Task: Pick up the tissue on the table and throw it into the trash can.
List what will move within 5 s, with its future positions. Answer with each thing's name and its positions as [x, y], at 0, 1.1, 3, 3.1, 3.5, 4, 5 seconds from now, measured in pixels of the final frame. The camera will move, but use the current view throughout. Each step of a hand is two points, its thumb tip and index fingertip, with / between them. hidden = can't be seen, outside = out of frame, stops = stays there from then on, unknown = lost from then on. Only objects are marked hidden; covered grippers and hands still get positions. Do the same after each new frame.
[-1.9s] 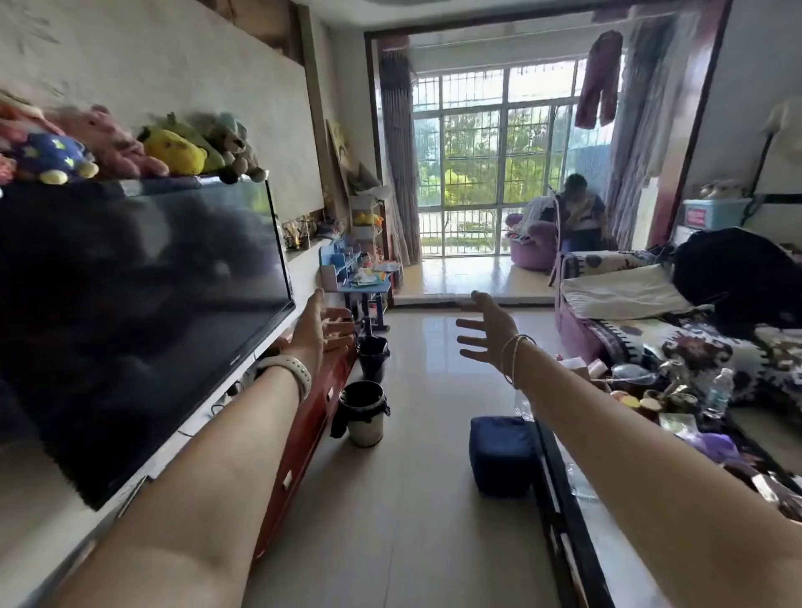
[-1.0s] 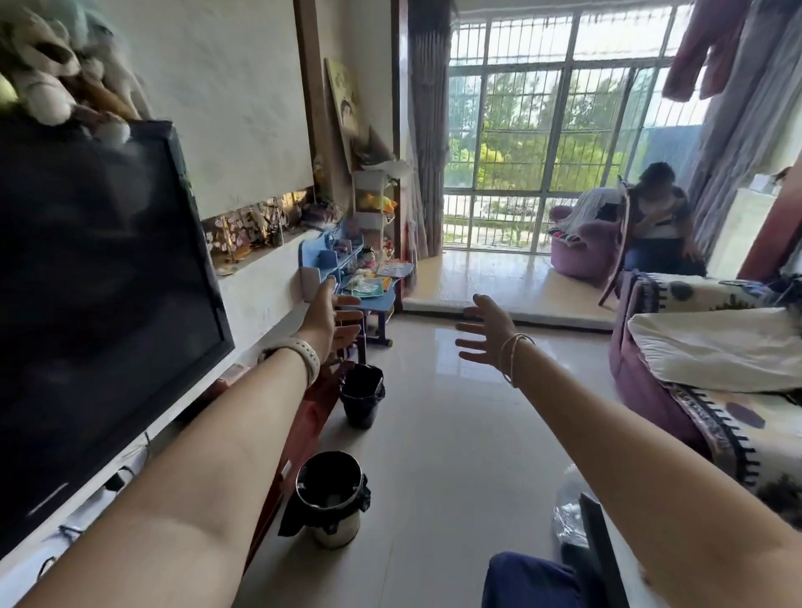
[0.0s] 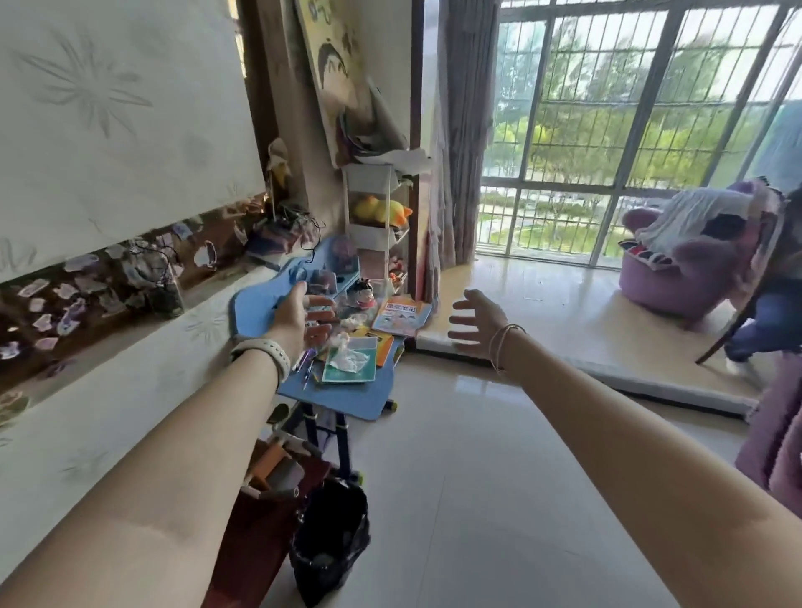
white tissue: [348, 360] [348, 360] [323, 358] [318, 379] [324, 463] [328, 511] [335, 604]
left hand: [305, 285]/[333, 307] [312, 288]/[327, 293] [323, 355]/[312, 360] [320, 372]/[312, 374] [319, 457]/[315, 461] [304, 491]/[304, 496] outside
right hand: [465, 297]/[451, 310] [351, 279]/[350, 283] unknown

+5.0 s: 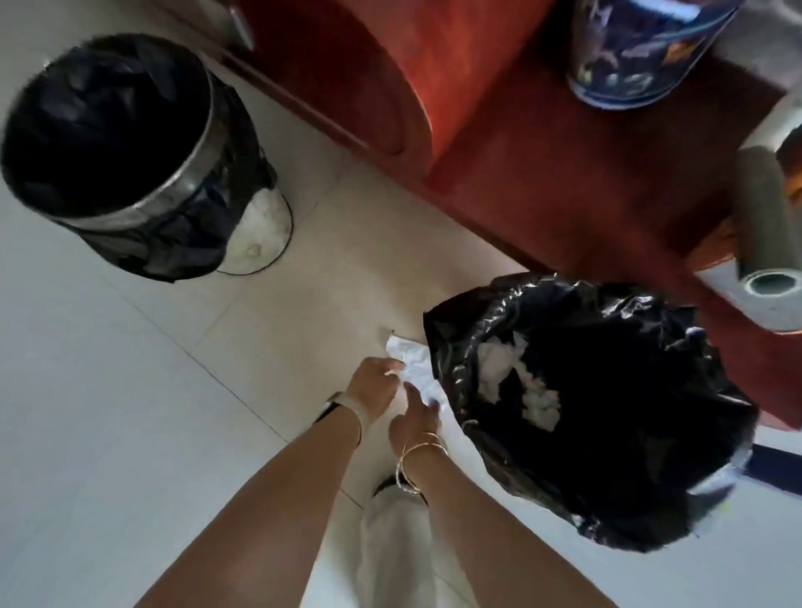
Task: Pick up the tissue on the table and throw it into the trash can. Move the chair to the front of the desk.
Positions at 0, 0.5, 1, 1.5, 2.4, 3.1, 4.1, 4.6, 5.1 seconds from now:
white tissue: [415, 367] [395, 380] [632, 381] [683, 440] hidden hidden hidden hidden hidden
left hand: [392, 378]/[402, 372] [383, 397]/[395, 385] [615, 401]/[633, 398] [492, 418]/[532, 420] unknown

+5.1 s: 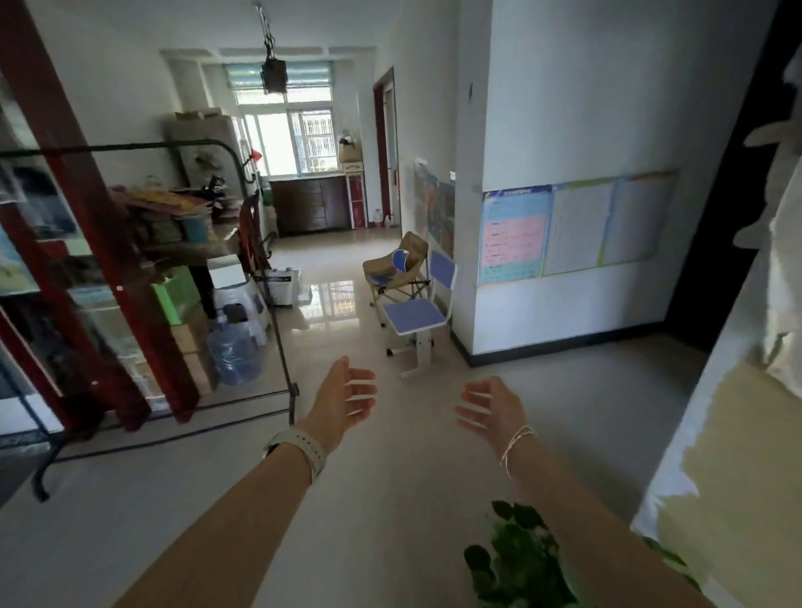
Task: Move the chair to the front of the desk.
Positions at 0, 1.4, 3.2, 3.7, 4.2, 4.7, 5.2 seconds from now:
blue and white chair: [419, 313] [419, 313] hidden hidden [368, 360] [329, 452] outside
left hand: [351, 361]/[375, 380] [429, 226]/[435, 231] unknown
right hand: [482, 389]/[464, 393] [456, 223]/[452, 225] unknown

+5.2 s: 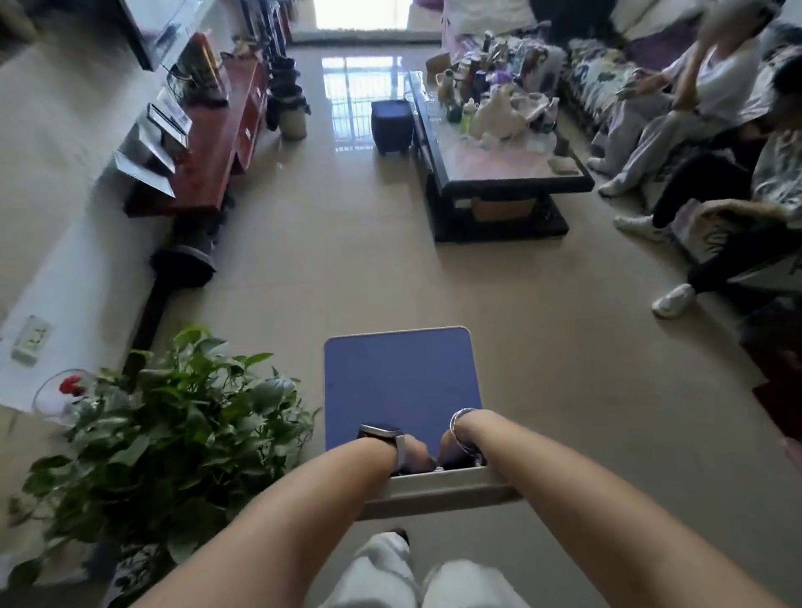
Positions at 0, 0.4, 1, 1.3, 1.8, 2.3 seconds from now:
blue and white chair: [402, 405] [380, 276] [341, 162] [332, 122] [328, 76] [324, 35]
left hand: [434, 473]/[420, 480] [412, 292]/[403, 306] [359, 157]/[352, 172] [346, 114]/[340, 129] [340, 63]/[334, 77] [331, 21]/[327, 29]
right hand: [448, 472]/[463, 481] [419, 285]/[428, 288] [364, 150]/[371, 153] [352, 107]/[356, 102] [344, 58]/[348, 60] [334, 18]/[338, 20]

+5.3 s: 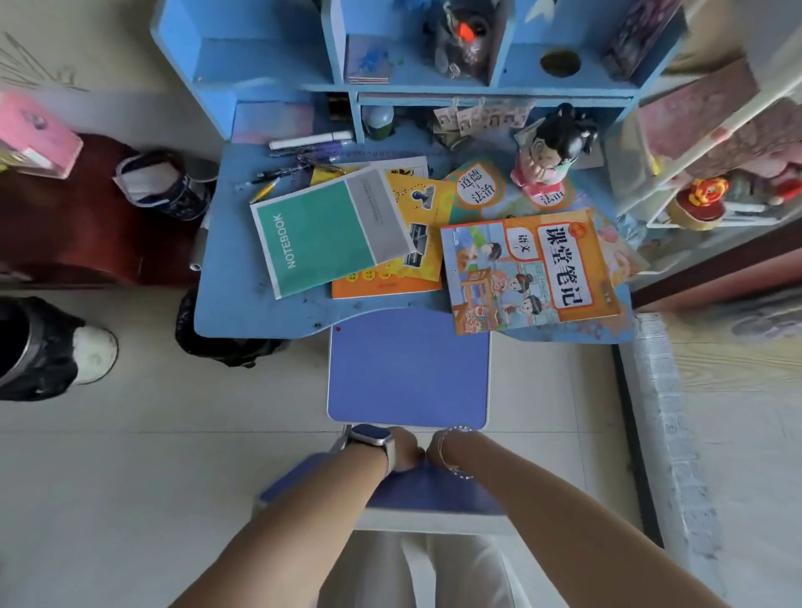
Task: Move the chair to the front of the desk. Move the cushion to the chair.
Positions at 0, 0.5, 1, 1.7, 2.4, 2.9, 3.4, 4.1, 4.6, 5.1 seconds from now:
blue and white chair: [409, 401] [399, 424] [402, 454] [411, 443] [373, 532] hidden hidden hidden hidden hidden
right hand: [439, 460]/[442, 461] [425, 476]/[430, 476] [451, 529]/[433, 485] [456, 501]/[434, 468] [254, 185]/[229, 248] unknown

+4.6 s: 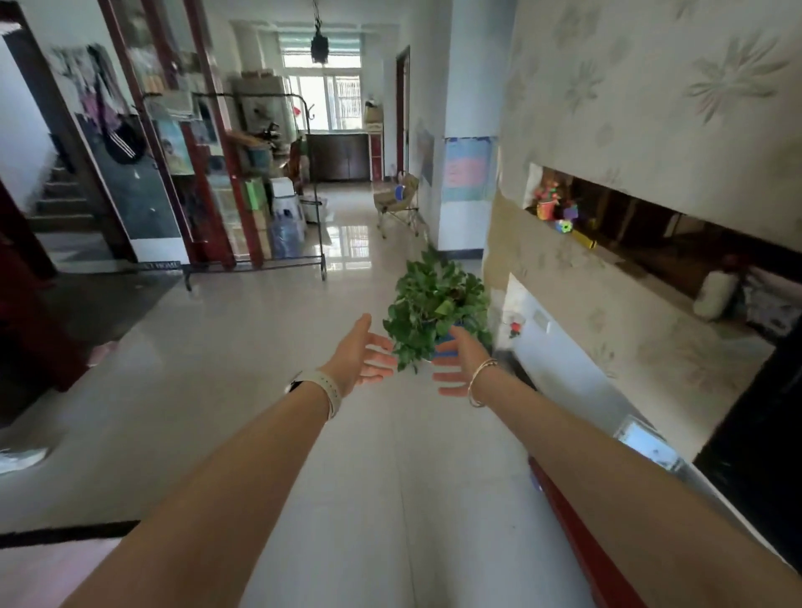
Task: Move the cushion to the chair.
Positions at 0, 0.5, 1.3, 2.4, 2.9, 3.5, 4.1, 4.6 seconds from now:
blue and white seat cushion: [399, 196] [399, 196] [399, 196] [399, 196] [399, 196] [399, 196] [394, 195] [392, 175]
left hand: [371, 317]/[397, 352] [336, 224]/[350, 240] [346, 166]/[353, 176] [374, 147]/[379, 153] [383, 145]/[386, 150] [393, 163]/[396, 166] [399, 184]/[402, 185] [392, 164]/[393, 165]
right hand: [448, 331]/[431, 353] [396, 226]/[389, 239] [383, 172]/[380, 176] [396, 148]/[393, 153] [401, 146]/[399, 147] [406, 164]/[404, 166] [401, 184]/[400, 184] [390, 166]/[390, 167]

